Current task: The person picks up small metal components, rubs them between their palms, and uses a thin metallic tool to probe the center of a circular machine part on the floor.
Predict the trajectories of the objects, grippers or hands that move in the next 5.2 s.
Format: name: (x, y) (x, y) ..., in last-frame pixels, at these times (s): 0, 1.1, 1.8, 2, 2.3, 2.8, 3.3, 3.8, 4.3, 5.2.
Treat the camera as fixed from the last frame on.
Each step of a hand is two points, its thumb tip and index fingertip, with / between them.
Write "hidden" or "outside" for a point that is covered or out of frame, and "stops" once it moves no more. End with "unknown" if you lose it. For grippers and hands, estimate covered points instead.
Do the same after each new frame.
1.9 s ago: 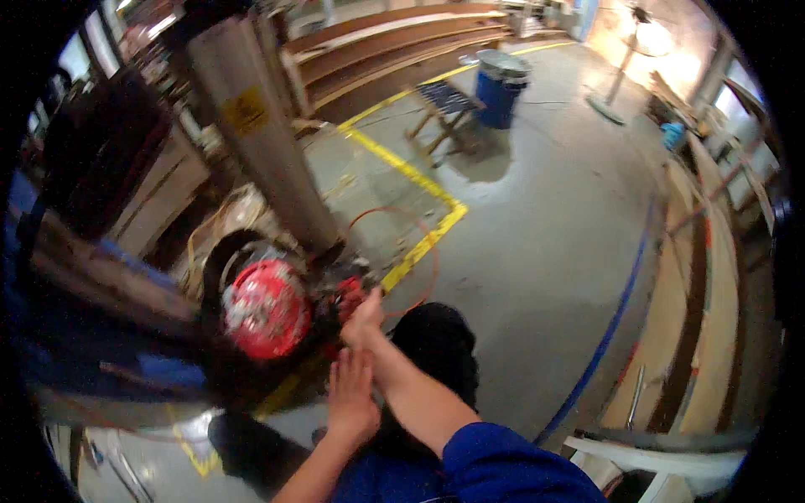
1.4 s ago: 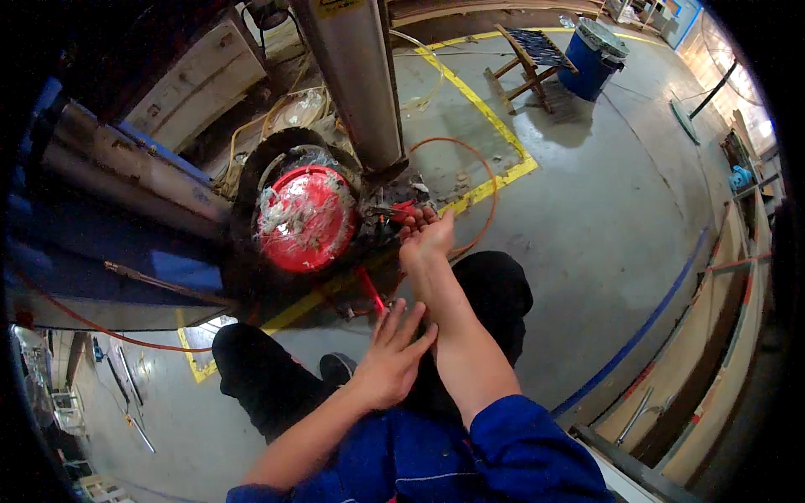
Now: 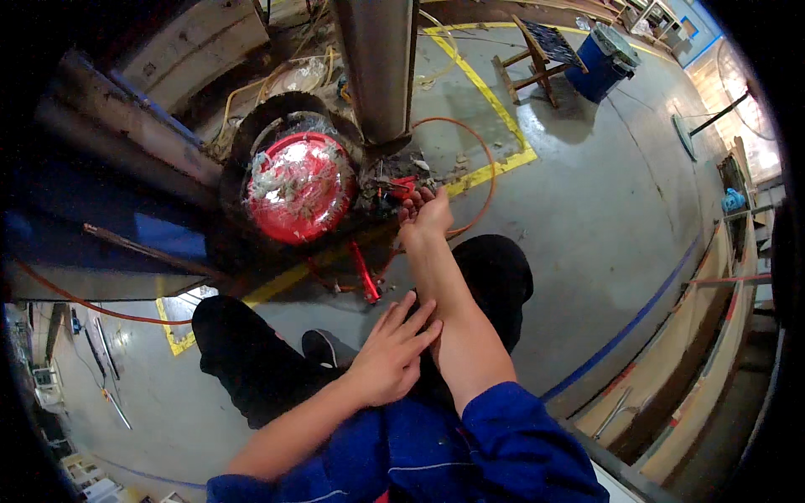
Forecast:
left hand: (411, 359)/(439, 322) (378, 260)/(356, 203) (212, 302)/(209, 300) (199, 305)/(208, 308) (204, 304)/(214, 307) (132, 261)/(122, 256) (117, 234)/(113, 218) (109, 238)/(111, 234) (106, 228)/(109, 221) (92, 249)/(96, 243)
right hand: (444, 188)/(422, 188) (392, 201)/(372, 215) (378, 199)/(371, 211) (374, 201)/(369, 212) (378, 207)/(374, 219) (379, 205)/(377, 216) (384, 206)/(382, 217) (370, 208)/(369, 219) (370, 207)/(369, 219) (362, 210)/(361, 220)

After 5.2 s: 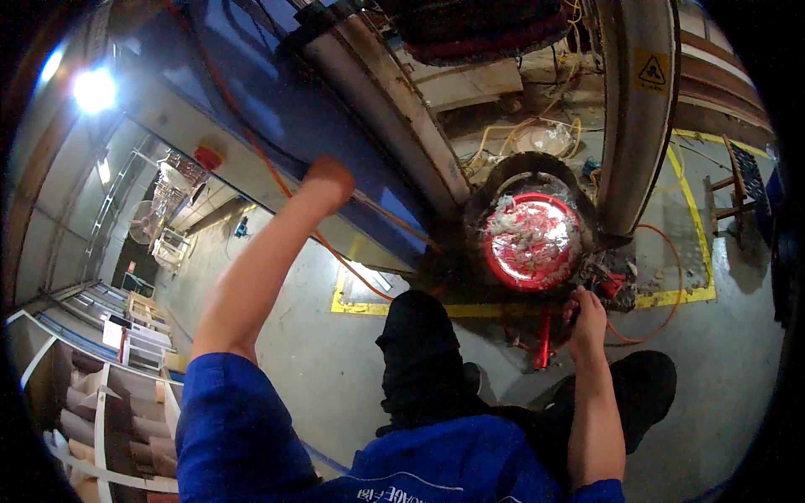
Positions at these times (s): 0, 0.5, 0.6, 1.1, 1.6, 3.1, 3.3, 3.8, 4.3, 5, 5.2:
left hand: (335, 191)/(340, 188) (354, 199)/(360, 195) (356, 200)/(360, 197) (350, 201)/(354, 190) (450, 318)/(451, 299) (449, 309)/(445, 290) (445, 310)/(440, 292) (424, 284)/(419, 273) (431, 286)/(425, 279) (429, 292)/(423, 283) (432, 295)/(427, 287)
right hand: (582, 287)/(577, 295) (590, 291)/(585, 299) (594, 293)/(589, 300) (601, 293)/(596, 301) (586, 291)/(580, 298) (543, 300)/(543, 306) (547, 297)/(547, 301) (543, 302)/(544, 307) (534, 306)/(536, 312) (579, 288)/(593, 296) (571, 288)/(584, 297)

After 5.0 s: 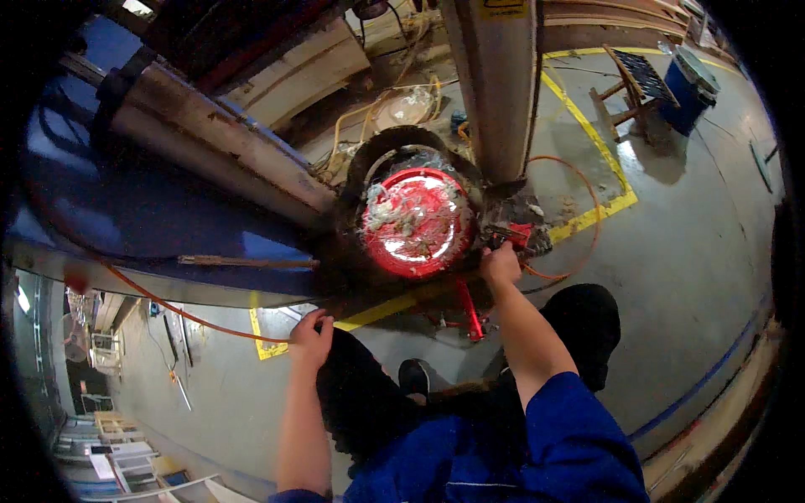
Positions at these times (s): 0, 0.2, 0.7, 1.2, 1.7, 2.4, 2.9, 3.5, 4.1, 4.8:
thin screwdriver with black and orange handle: hidden (490, 245) (413, 260) (346, 127) (283, 83) (274, 87) (258, 88) (279, 83) (284, 82) (259, 87)
left hand: (329, 319)/(321, 311) (333, 321)/(326, 314) (355, 308)/(346, 282) (454, 294)/(451, 269) (483, 298)/(482, 273) (481, 300)/(481, 276) stops
right hand: (485, 249)/(503, 250) (477, 252)/(494, 255) (414, 266)/(409, 265) (358, 138)/(365, 129) (297, 85)/(286, 76) (285, 85)/(276, 76) (268, 88)/(260, 86) (290, 79)/(280, 72) (295, 86)/(283, 77) (268, 91)/(266, 85)

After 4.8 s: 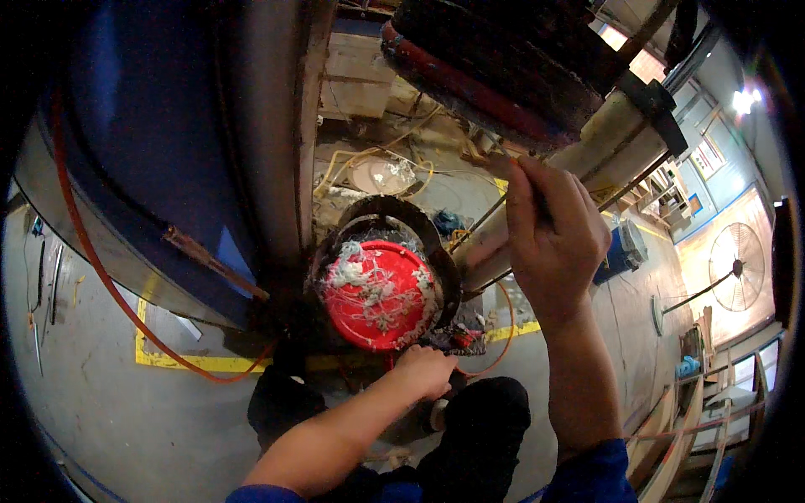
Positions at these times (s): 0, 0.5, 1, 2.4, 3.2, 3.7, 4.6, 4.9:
thin screwdriver with black and orange handle: (513, 160) (484, 139) (519, 168) (514, 154) (473, 133) (485, 167) (523, 151) (517, 142)
right hand: (520, 174)/(527, 171) (496, 156)/(505, 155) (526, 179)/(534, 173) (524, 165)/(532, 167) (480, 149)/(490, 149) (492, 179)/(501, 175) (533, 161)/(539, 157) (526, 153)/(538, 157)

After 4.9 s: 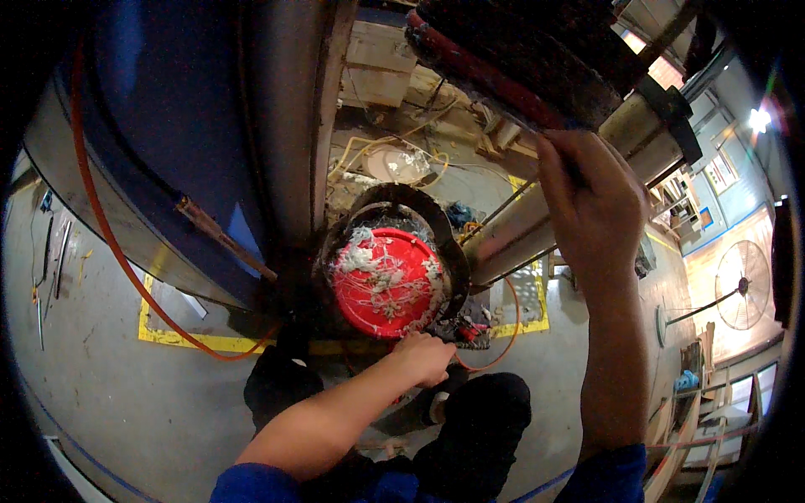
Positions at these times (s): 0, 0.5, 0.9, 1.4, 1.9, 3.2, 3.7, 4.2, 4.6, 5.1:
thin screwdriver with black and orange handle: (537, 133) (514, 174) (555, 154) (553, 132) (557, 132) (545, 140) (559, 137) (543, 156) (530, 157) (531, 142)
right hand: (545, 144)/(556, 149) (528, 181)/(535, 178) (563, 165)/(570, 161) (562, 149)/(568, 144) (564, 147)/(571, 144) (553, 153)/(560, 151) (566, 150)/(573, 141) (550, 161)/(558, 154) (540, 162)/(547, 153) (537, 156)/(543, 152)

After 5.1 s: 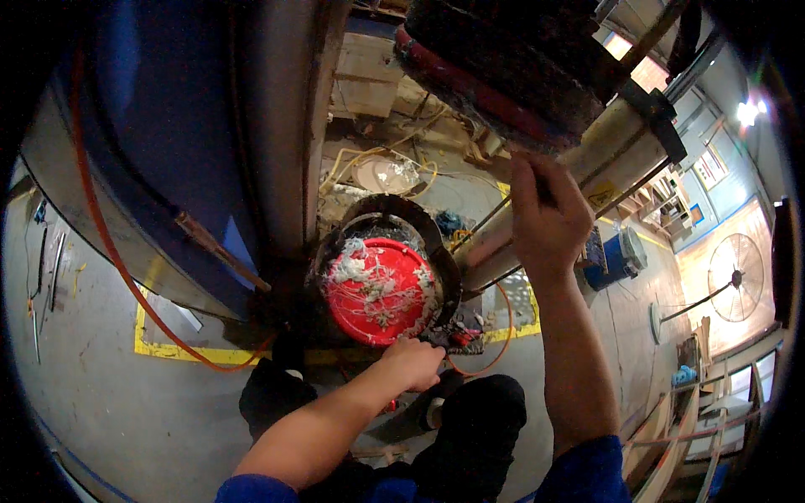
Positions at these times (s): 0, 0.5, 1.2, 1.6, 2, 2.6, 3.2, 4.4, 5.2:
thin screwdriver with black and orange handle: (513, 151) (518, 150) (522, 154) (517, 146) (506, 119) (441, 305) (406, 365) (412, 369) (411, 377)
left hand: (434, 381)/(431, 359) (434, 380)/(431, 358) (434, 380)/(432, 360) (432, 380)/(431, 359) (431, 381)/(430, 358) (413, 406)/(418, 391) (408, 423)/(406, 410) (408, 413)/(404, 396) (404, 412)/(401, 394)
right hand: (519, 164)/(525, 160) (524, 166)/(531, 159) (527, 166)/(532, 159) (522, 158)/(530, 155) (508, 131)/(518, 127) (436, 306)/(440, 303) (403, 371)/(409, 367) (416, 368)/(408, 372) (414, 378)/(408, 382)

